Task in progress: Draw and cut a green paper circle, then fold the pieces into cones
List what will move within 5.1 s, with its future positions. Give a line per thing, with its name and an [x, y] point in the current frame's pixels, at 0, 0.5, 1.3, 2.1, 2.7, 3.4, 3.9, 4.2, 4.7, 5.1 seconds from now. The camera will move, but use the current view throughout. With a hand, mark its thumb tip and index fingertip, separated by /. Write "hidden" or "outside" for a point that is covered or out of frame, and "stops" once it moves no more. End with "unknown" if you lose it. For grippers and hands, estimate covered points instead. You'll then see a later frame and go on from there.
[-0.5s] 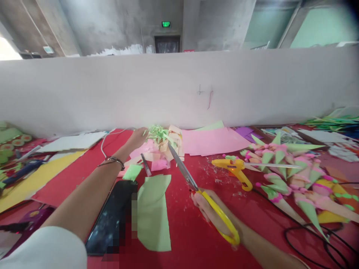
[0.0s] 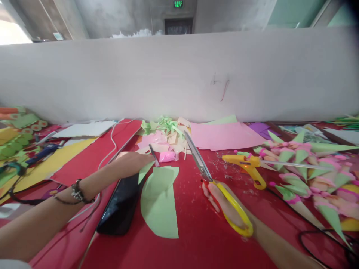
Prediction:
scissors with yellow and red handles: [212, 184] [207, 184] [216, 181] [196, 133] [199, 140] stops
green paper sector for a cone: [165, 179] [165, 179] [165, 179] [167, 177] [168, 178] [171, 166] [183, 192] [189, 204] [190, 202] [190, 197]
large green paper semicircle: [160, 209] [160, 209] [160, 209] [160, 209] [161, 209] [163, 187] stops
right hand: [207, 183]/[210, 198] [199, 189]/[209, 191] [216, 183]/[226, 187] [193, 134]/[200, 134] [167, 183]/[165, 167] [176, 182]/[176, 158] [194, 180]/[192, 189] [195, 188]/[208, 197] [205, 208]/[204, 208] [210, 219]/[208, 221]

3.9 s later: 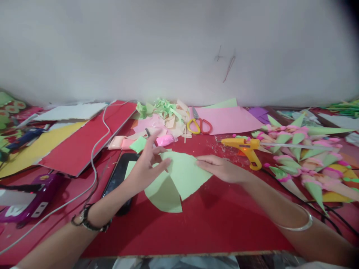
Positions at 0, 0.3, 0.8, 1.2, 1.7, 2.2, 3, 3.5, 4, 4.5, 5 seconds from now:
green paper sector for a cone: [188, 173] [193, 184] [192, 183] [191, 178] stops
left hand: [170, 160]/[170, 139] [166, 177]/[184, 173] [178, 196]/[180, 194] [184, 194]/[181, 194] [184, 190]/[179, 194] [185, 190]/[180, 194] [184, 187]/[176, 192] [183, 185]/[175, 190] [187, 190]/[179, 188] [183, 186]/[175, 192] [183, 186]/[176, 188]
right hand: [195, 162]/[192, 171] [195, 170]/[208, 178] [204, 188]/[203, 188] [208, 197]/[207, 199] [208, 192]/[209, 196] [217, 193]/[213, 191] [208, 188]/[210, 192] [203, 189]/[207, 191] [204, 187]/[206, 191] [204, 187]/[206, 191] [211, 188]/[213, 189]

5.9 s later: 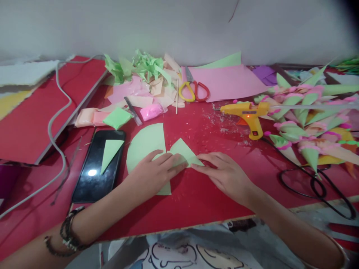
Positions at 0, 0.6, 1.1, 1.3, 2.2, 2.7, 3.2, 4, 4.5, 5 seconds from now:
green paper sector for a cone: [183, 153] [182, 157] [180, 159] [179, 160] [181, 159] [181, 155] [182, 159] [187, 160] [190, 169] [189, 169]
left hand: [170, 173]/[186, 166] [154, 176]/[169, 177] [177, 174]/[171, 150] [177, 173]/[169, 167] [173, 170]/[166, 173] [176, 180]/[187, 173] [158, 185]/[175, 180] [182, 172]/[181, 168] [187, 181]/[187, 174] [183, 188]/[178, 180]
right hand: [208, 168]/[191, 166] [200, 169]/[196, 161] [194, 167]/[195, 169] [195, 164]/[195, 169] [193, 163]/[196, 168] [191, 165]/[194, 166] [204, 161]/[205, 163] [205, 170]/[200, 171] [207, 181]/[197, 180] [199, 176]/[190, 174]

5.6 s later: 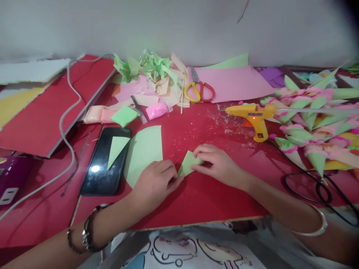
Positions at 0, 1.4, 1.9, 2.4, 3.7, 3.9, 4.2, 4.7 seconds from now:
left hand: [181, 176]/[173, 182] [175, 178]/[174, 179] [177, 175]/[169, 179] [173, 172]/[166, 175] [163, 171]/[184, 175] [159, 174]/[177, 178] [156, 184]/[166, 183] [168, 176]/[176, 164]
right hand: [191, 167]/[197, 168] [193, 179]/[189, 178] [186, 173]/[196, 177] [187, 168]/[196, 169] [219, 179]/[202, 175] [222, 180]/[205, 176] [223, 178]/[207, 175] [198, 168]/[186, 154]

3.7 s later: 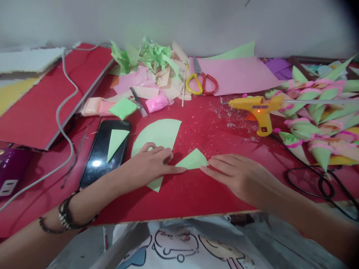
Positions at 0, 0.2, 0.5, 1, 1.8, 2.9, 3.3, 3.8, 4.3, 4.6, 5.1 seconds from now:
yellow hot glue gun: [257, 108] [257, 108] [257, 108] [257, 108] [257, 108] [285, 97] [246, 141] [236, 150] [236, 147] [234, 141] [234, 129]
green paper sector for a cone: [193, 161] [193, 161] [193, 161] [189, 162] [197, 154] stops
left hand: [163, 165]/[184, 169] [159, 168]/[178, 172] [156, 178]/[166, 176] [168, 169]/[177, 158] [185, 176]/[192, 174] [187, 183]/[197, 164] [186, 179]/[194, 163] stops
right hand: [220, 173]/[203, 169] [223, 174]/[206, 170] [224, 172]/[208, 169] [199, 161]/[187, 148] [241, 143]/[232, 143] [272, 116]/[282, 109] [242, 157]/[258, 150] [244, 160]/[246, 152] [245, 155]/[248, 151] [246, 149]/[249, 147] [244, 139]/[247, 136]

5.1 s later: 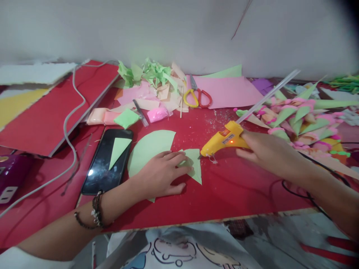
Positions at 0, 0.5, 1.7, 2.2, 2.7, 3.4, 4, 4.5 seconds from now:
yellow hot glue gun: [227, 139] [227, 131] [240, 121] stops
green paper sector for a cone: [194, 164] [193, 163] [192, 173] [195, 152] [195, 147] [195, 157] [191, 157] [195, 147]
left hand: [184, 184]/[193, 171] [184, 184]/[192, 172] [182, 167]/[178, 160] [180, 141]/[174, 143] [183, 135]/[175, 137] [188, 145]/[182, 146] [183, 134]/[188, 141] [188, 148]/[184, 152]
right hand: [237, 148]/[239, 145] [236, 141]/[237, 137] [233, 150]/[234, 153] [238, 129]/[236, 129] [204, 155]/[187, 146] [200, 163]/[187, 157] [189, 157]/[185, 154] [193, 148]/[194, 149]

